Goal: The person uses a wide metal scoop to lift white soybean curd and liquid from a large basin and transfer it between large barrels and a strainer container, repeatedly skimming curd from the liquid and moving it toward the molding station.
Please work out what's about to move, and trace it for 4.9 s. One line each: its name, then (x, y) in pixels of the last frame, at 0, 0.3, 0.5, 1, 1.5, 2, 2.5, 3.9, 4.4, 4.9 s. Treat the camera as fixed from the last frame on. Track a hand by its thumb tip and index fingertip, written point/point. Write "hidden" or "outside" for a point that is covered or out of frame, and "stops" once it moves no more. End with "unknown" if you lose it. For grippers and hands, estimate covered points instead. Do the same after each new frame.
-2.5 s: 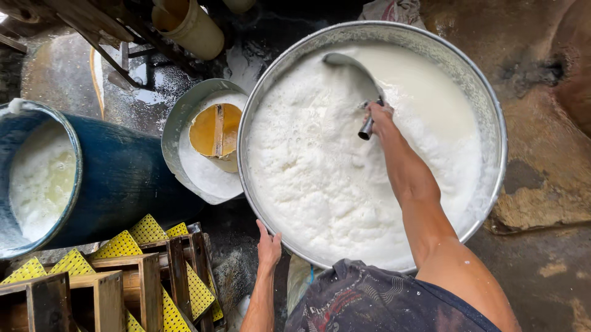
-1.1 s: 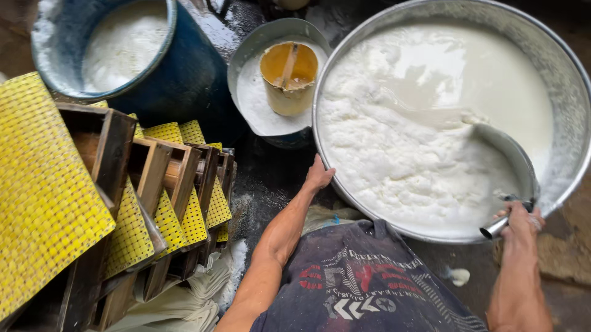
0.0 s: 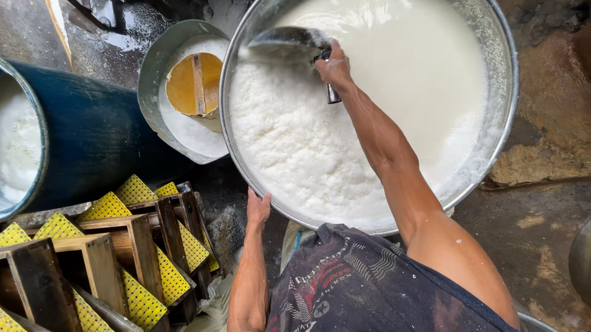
wide metal scoop: (294, 46) (319, 80) (342, 94) (419, 128) (391, 120) (315, 39) (311, 80) (372, 85) (292, 52) (340, 95)
right hand: (311, 55)/(327, 26) (328, 93)/(342, 55) (352, 107)/(371, 73) (433, 156)/(449, 136) (393, 155)/(396, 151) (329, 62)/(340, 42) (319, 87)/(333, 58) (376, 119)/(378, 120) (310, 61)/(319, 38) (349, 103)/(366, 77)

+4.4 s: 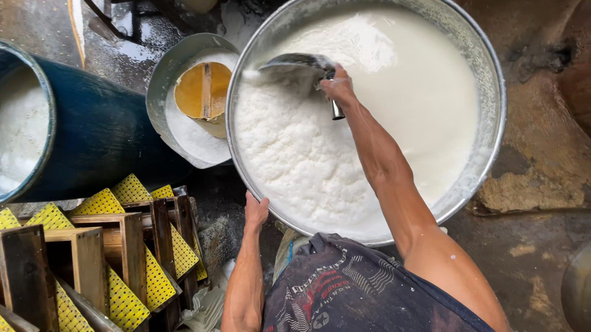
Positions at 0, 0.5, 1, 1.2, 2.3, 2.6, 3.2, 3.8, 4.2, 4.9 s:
wide metal scoop: (300, 67) (342, 111) (402, 147) (408, 159) (292, 85) (314, 118) (368, 144) (196, 60) outside (13, 108)
left hand: (267, 196)/(252, 183) (268, 196)/(254, 182) (271, 192)/(257, 178) (271, 192)/(259, 181) (268, 195)/(253, 183) (270, 193)/(254, 180) (185, 191)/(180, 186) (128, 188)/(124, 184) (80, 168)/(84, 177) (73, 175)/(83, 186)
right hand: (316, 76)/(326, 57) (350, 118)/(366, 96) (414, 174)/(426, 157) (410, 196)/(430, 185) (309, 96)/(321, 75) (326, 126)/(339, 105) (375, 146)/(383, 143) (222, 111)/(226, 112) (62, 133)/(68, 133) (57, 114)/(55, 103)

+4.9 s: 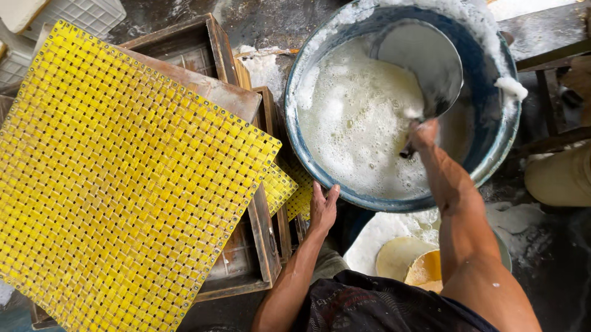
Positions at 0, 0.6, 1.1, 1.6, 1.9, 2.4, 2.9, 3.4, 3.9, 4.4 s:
wide metal scoop: (417, 72) (371, 93) (432, 172) outside outside outside outside outside (500, 184) (423, 70)
left hand: (337, 185)/(323, 174) (338, 181)/(320, 172) (340, 218)/(333, 199) (324, 282)/(325, 259) outside/(353, 330) outside outside (352, 286)/(355, 257) (349, 224)/(336, 197) (340, 168)/(319, 163)
right hand: (411, 121)/(426, 118) (363, 142)/(362, 143) (415, 237)/(414, 246) outside outside outside outside outside (431, 242)/(430, 246) (424, 112)/(445, 112)

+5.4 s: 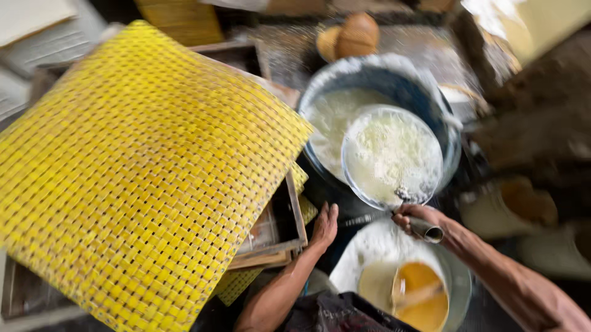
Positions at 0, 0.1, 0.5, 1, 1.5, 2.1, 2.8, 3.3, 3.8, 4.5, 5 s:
wide metal scoop: (392, 159) (404, 186) outside outside outside outside outside outside outside outside outside
left hand: (336, 200)/(327, 197) (336, 215)/(330, 211) (331, 280)/(330, 274) outside outside outside outside outside outside outside outside
right hand: (391, 209)/(394, 215) (403, 240)/(404, 248) outside outside outside outside outside outside outside outside outside

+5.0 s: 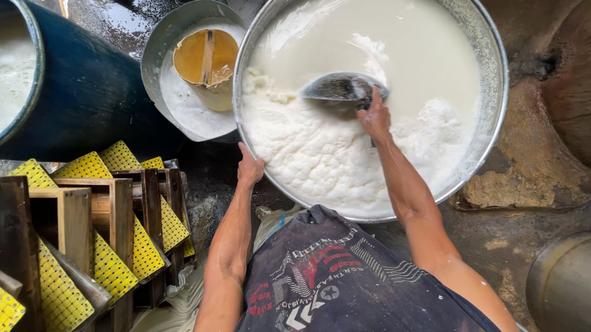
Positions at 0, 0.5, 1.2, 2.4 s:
wide metal scoop: (342, 89) (417, 136) (380, 70) (387, 103)
right hand: (358, 107)/(376, 75) (425, 170)/(441, 153) (375, 109)/(378, 114) (395, 120)/(425, 93)

